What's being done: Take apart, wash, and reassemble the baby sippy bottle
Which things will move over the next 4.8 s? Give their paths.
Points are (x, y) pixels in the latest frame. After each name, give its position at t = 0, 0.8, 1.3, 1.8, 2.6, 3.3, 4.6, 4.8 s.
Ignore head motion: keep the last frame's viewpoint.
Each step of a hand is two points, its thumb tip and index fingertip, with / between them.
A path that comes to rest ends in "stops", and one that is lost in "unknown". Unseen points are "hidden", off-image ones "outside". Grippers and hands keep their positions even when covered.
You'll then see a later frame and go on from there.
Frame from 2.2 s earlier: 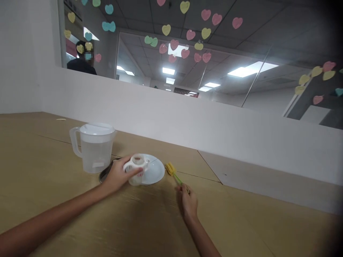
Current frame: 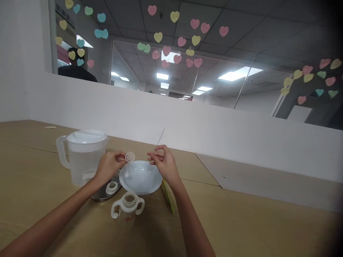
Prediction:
thin wire straw brush: (158, 143) (165, 150) (158, 159) (167, 159) (166, 155) (157, 158) (154, 169) (151, 175)
clear silicone nipple with straw: (130, 157) (142, 156) (144, 161) (152, 166) (151, 166) (150, 162) (144, 181) (145, 169)
left hand: (129, 158)/(128, 158) (143, 158)/(142, 156) (147, 162)/(147, 161) (151, 168)/(152, 167) (149, 171)/(151, 171) (148, 165)/(151, 167) (143, 182)/(144, 186) (144, 169)/(146, 170)
right hand: (151, 154)/(153, 148) (151, 154)/(147, 153) (160, 151)/(149, 148) (168, 153)/(162, 167) (173, 145)/(176, 161) (159, 151)/(162, 163) (165, 160)/(162, 166) (162, 166)/(161, 173)

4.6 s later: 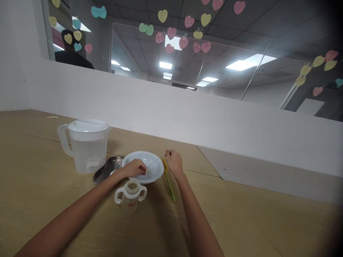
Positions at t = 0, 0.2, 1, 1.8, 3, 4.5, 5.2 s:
clear silicone nipple with straw: (147, 171) (148, 159) (149, 161) (143, 169) (147, 152) (137, 176) (136, 177)
white screw collar ring: (116, 176) (116, 176) (116, 176) (113, 166) (147, 152) (135, 184) (134, 187)
left hand: (146, 172)/(147, 175) (147, 159)/(149, 161) (145, 165)/(149, 171) (113, 165)/(112, 162) (142, 156)/(130, 167) (126, 198)/(135, 187) (126, 198)/(130, 187)
right hand: (168, 150)/(165, 157) (165, 157)/(164, 163) (146, 166)/(145, 161) (137, 170)/(139, 164) (142, 156)/(146, 148) (140, 186)/(133, 177) (133, 176)/(139, 180)

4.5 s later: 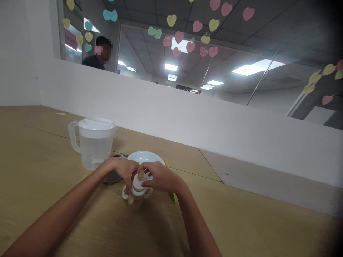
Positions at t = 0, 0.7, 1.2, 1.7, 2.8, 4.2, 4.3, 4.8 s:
clear dome bottle cap: hidden hidden hidden hidden (121, 161) (141, 178) stops
left hand: (130, 195)/(138, 185) (130, 195)/(134, 185) (129, 193)/(132, 185) (131, 194)/(138, 186) (121, 167)/(124, 162) (128, 197)/(134, 187) stops
right hand: (144, 185)/(137, 175) (138, 175)/(143, 179) (141, 176)/(142, 179) (136, 189)/(137, 173) (132, 187)/(140, 170) (141, 189)/(142, 175) (141, 188)/(142, 174) (141, 186)/(143, 173)

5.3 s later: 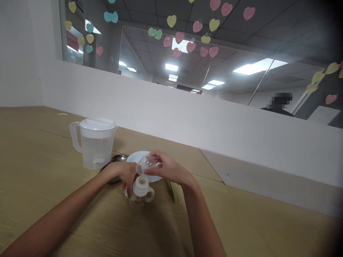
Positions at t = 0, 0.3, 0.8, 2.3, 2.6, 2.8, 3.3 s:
clear silicone nipple with straw: (142, 179) (142, 180) (143, 180) (142, 178) (148, 168) (160, 154) (189, 141)
white screw collar ring: (141, 186) (141, 186) (142, 186) (141, 184) (146, 173) (154, 158) (183, 142)
clear dome bottle cap: (146, 164) (160, 159) (151, 168) hidden hidden hidden (155, 165)
right hand: (145, 172)/(147, 159) (160, 166)/(162, 151) (149, 166)/(150, 166) (150, 174)/(140, 181) (154, 165)/(146, 165) (165, 152)/(159, 150) (194, 141)/(190, 137)

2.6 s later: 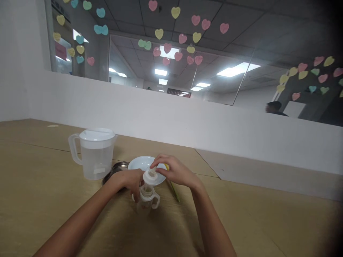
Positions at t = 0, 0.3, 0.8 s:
clear silicone nipple with straw: (152, 172) (163, 158) (186, 144)
white screw collar ring: (151, 177) (157, 163) (181, 145)
right hand: (157, 169)/(150, 170) (167, 155)/(161, 154) (191, 143)/(187, 140)

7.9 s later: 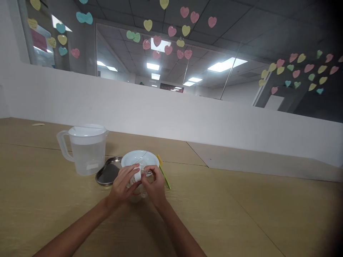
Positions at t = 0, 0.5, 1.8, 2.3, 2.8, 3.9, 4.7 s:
clear sippy bottle with white handles: (137, 193) (137, 193) (137, 193) (137, 193) (137, 193) (136, 184) (140, 182)
clear silicone nipple with straw: (145, 172) (146, 173) (159, 164) (149, 170) hidden (148, 166) (148, 166)
white screw collar ring: (137, 173) (139, 175) (133, 167) (130, 167) (129, 169) (138, 169) (138, 169)
clear pitcher with white lid: (88, 149) (88, 149) (88, 149) (88, 149) (88, 149) hidden (110, 154)
left hand: (138, 180)/(140, 170) (140, 182)/(141, 172) (134, 172)/(133, 159) (132, 168)/(131, 161) (133, 169)/(132, 170) unknown
right hand: (145, 173)/(145, 171) (147, 174)/(148, 173) (159, 168)/(160, 165) (153, 171)/(148, 169) (148, 173)/(144, 172) (147, 184)/(147, 182) (145, 185)/(146, 186)

